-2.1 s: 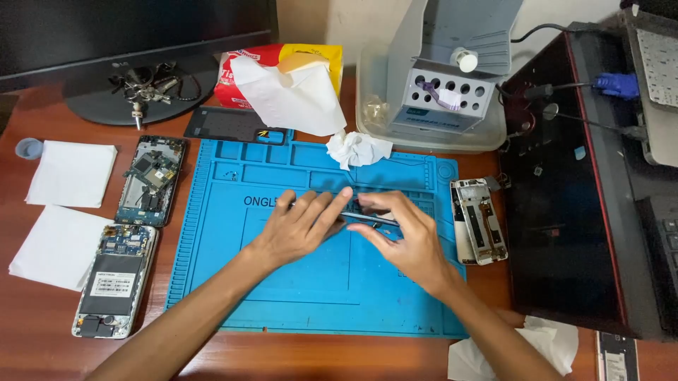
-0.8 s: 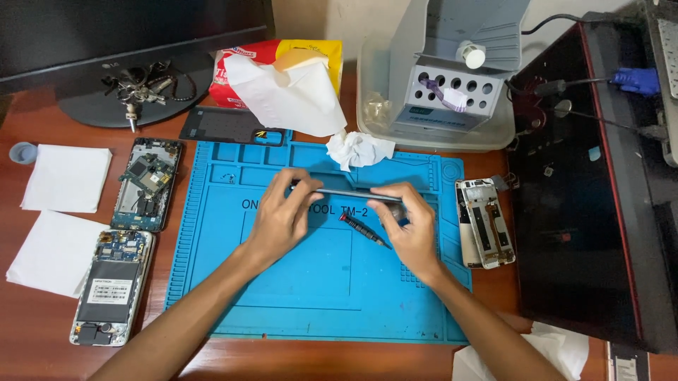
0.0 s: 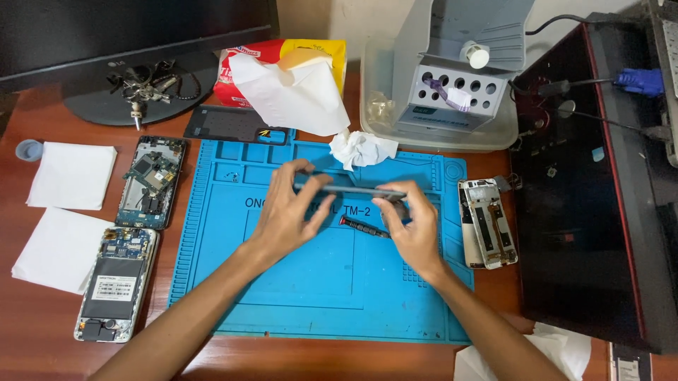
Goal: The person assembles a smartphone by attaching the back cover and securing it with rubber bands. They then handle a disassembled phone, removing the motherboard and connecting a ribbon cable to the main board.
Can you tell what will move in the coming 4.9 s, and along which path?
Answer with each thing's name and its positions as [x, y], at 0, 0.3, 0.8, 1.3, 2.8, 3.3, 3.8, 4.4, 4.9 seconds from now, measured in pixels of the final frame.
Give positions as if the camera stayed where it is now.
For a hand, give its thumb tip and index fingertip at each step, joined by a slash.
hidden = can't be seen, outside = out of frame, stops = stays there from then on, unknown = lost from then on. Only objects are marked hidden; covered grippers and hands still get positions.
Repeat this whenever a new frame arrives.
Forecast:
black smartphone body: [350, 190] [348, 202] [343, 215] [354, 245] [349, 192] [351, 199] [351, 191] stops
left hand: [331, 194]/[330, 183] [316, 192]/[332, 193] [319, 193]/[344, 191] [346, 228]/[360, 219] [326, 193]/[329, 183] [334, 197]/[346, 196] [328, 190]/[335, 186] stops
right hand: [379, 199]/[378, 190] [374, 213]/[369, 210] [374, 221]/[361, 221] [363, 227]/[357, 227] [389, 196]/[381, 190] [374, 204]/[377, 186] [393, 197]/[386, 189] [375, 200]/[376, 187] [375, 199]/[390, 175]

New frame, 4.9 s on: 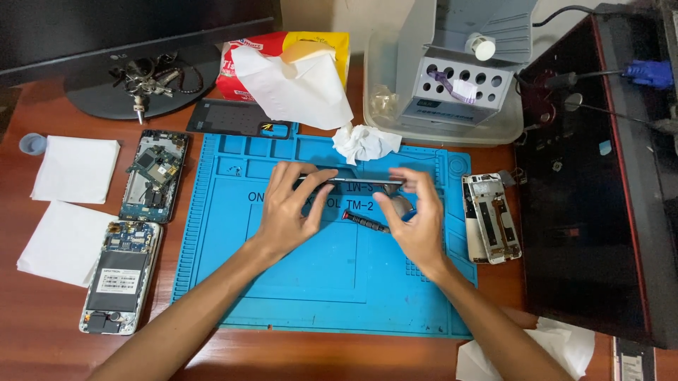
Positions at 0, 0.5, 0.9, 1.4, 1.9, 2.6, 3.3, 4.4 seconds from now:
black smartphone body: [351, 181] [353, 184] [357, 190] [339, 190] [337, 189] [325, 193] [328, 203] [330, 205]
black and red screwdriver: [366, 222] hidden hidden hidden [369, 221] [404, 187] [383, 219] [379, 225]
left hand: [329, 182]/[338, 175] [321, 182]/[298, 153] [323, 182]/[312, 137] [329, 196]/[332, 155] [327, 196]/[332, 150] [329, 195]/[330, 166] [344, 215]/[350, 196] [349, 215]/[351, 209]
right hand: [378, 193]/[393, 168] [382, 215]/[378, 224] [366, 227]/[358, 235] [371, 216]/[365, 190] [366, 226]/[367, 219] [403, 184]/[403, 176] [381, 216]/[380, 219] [378, 226]/[378, 225]

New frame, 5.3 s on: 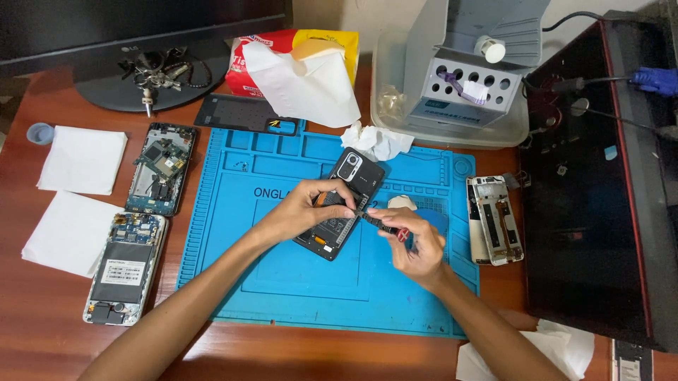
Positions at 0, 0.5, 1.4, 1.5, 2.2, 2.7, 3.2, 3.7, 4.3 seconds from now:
black smartphone body: [339, 204] [339, 204] [337, 230] stops
black and red screwdriver: [383, 224] [385, 225] [410, 215] [406, 210] [401, 205] [396, 206] [397, 202] [399, 201] [405, 199]
left hand: [355, 215]/[356, 210] [354, 215]/[357, 210] [353, 217]/[370, 191] stops
right hand: [380, 228]/[384, 224] [380, 226]/[387, 222] [410, 215]/[429, 227] [407, 211]/[426, 220] [404, 208]/[417, 209] [394, 208]/[408, 208] [398, 205]/[411, 206] [399, 204]/[413, 202] [397, 205]/[424, 199]

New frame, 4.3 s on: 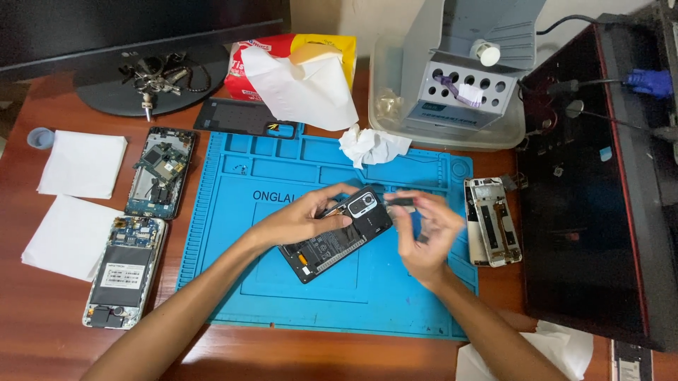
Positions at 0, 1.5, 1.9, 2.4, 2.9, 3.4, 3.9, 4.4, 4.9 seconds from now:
black smartphone body: [335, 233] [332, 222] [333, 218] [315, 187] [327, 200] [327, 200] [326, 195] [324, 193] [317, 195]
light blue phone back cover (black inside): [245, 120] [232, 121] [225, 123] [339, 210] [327, 200] [325, 200] [322, 195] [320, 193] [313, 195]
black and red screwdriver: [403, 201] [362, 224] stops
left hand: [351, 223]/[367, 197] [339, 197]/[346, 164] [334, 201]/[339, 172] [315, 154]/[331, 150] [325, 159]/[351, 158] [343, 207]/[341, 156] [332, 204]/[339, 150] [333, 196]/[332, 149] [326, 201]/[343, 181]
right hand: [395, 207]/[421, 201] [295, 139]/[285, 134] [275, 124]/[271, 120] [359, 145]/[357, 153] [340, 149]/[334, 154] [341, 145]/[340, 131] [354, 159]/[348, 141] [343, 171]/[342, 133] [340, 162]/[339, 149]

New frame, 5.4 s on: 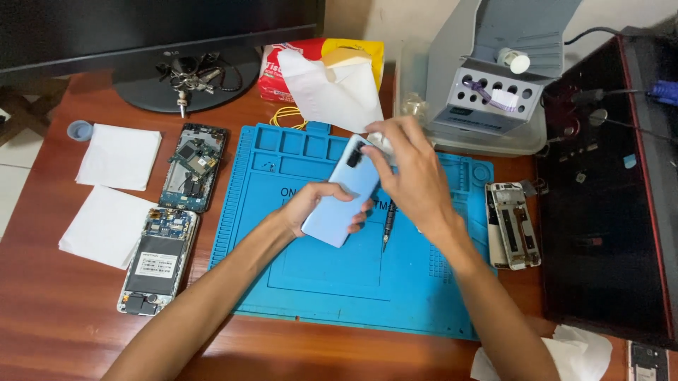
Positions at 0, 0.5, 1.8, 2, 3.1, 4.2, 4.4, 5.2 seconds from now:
black smartphone body: [344, 192] [334, 205] [349, 189] [349, 195] [301, 145] [201, 92] [205, 101] [348, 162]
light blue phone back cover (black inside): [344, 190] [333, 205] [349, 188] [349, 194] [301, 144] [201, 91] [205, 100] [348, 161]
yellow rubber band: hidden hidden [384, 162] [385, 159] [311, 187] [277, 170] [291, 153] [395, 230]
left hand: [354, 200]/[378, 186] [346, 198]/[369, 197] [362, 181]/[361, 171] [364, 190]/[364, 181] [303, 116]/[304, 111] [182, 58]/[203, 48] [182, 69]/[219, 62] [351, 129]/[363, 126]
right hand: [366, 149]/[366, 127] [306, 124]/[303, 130] [363, 190]/[370, 140] [366, 181]/[373, 138] [302, 240]/[306, 243] [346, 202]/[361, 244] [391, 180]/[395, 189] [473, 308]/[466, 314]

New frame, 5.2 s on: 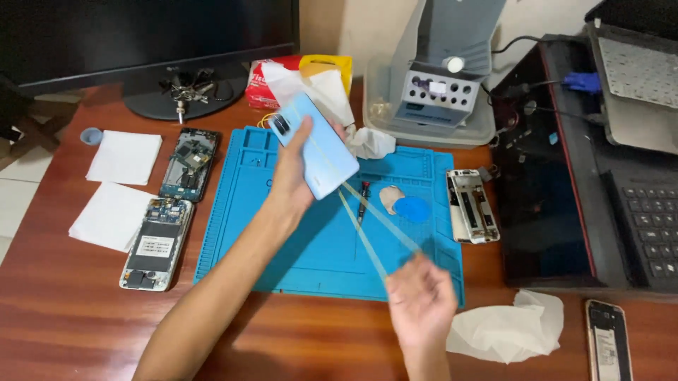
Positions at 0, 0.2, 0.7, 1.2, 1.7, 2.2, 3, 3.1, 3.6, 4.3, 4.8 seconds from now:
black smartphone body: [314, 146] [314, 144] [316, 143] [346, 167] [343, 167] [350, 185] [285, 129] [249, 127] [243, 122] [269, 154] [286, 162]
light blue phone back cover (black inside): [314, 145] [314, 143] [316, 142] [346, 166] [343, 166] [349, 184] [283, 129] [246, 127] [242, 122] [269, 153] [285, 162]
yellow rubber band: [360, 206] [372, 202] [351, 201] [362, 185] [353, 170] [357, 192] [268, 137] [231, 135] [228, 135] [255, 154] [271, 161]
yellow rubber band: hidden hidden hidden hidden hidden hidden hidden hidden hidden [331, 104] [319, 127]
left hand: [313, 117]/[325, 118] [306, 113]/[324, 113] [321, 121]/[317, 109] [361, 163]/[361, 139] [358, 160]/[362, 145] [359, 165]/[369, 167] [253, 85]/[261, 88] [226, 74]/[247, 90] [215, 74]/[244, 77] [292, 128]/[298, 104] [321, 135]/[317, 127]
right hand: [430, 267]/[423, 271] [427, 250]/[419, 213] [366, 241]/[370, 200] [359, 165]/[368, 141] [355, 139]/[358, 129] [391, 144]/[386, 134] [340, 162]/[323, 158] [326, 160]/[319, 151] [260, 130]/[257, 110] [336, 107]/[333, 108] [328, 121]/[320, 119]

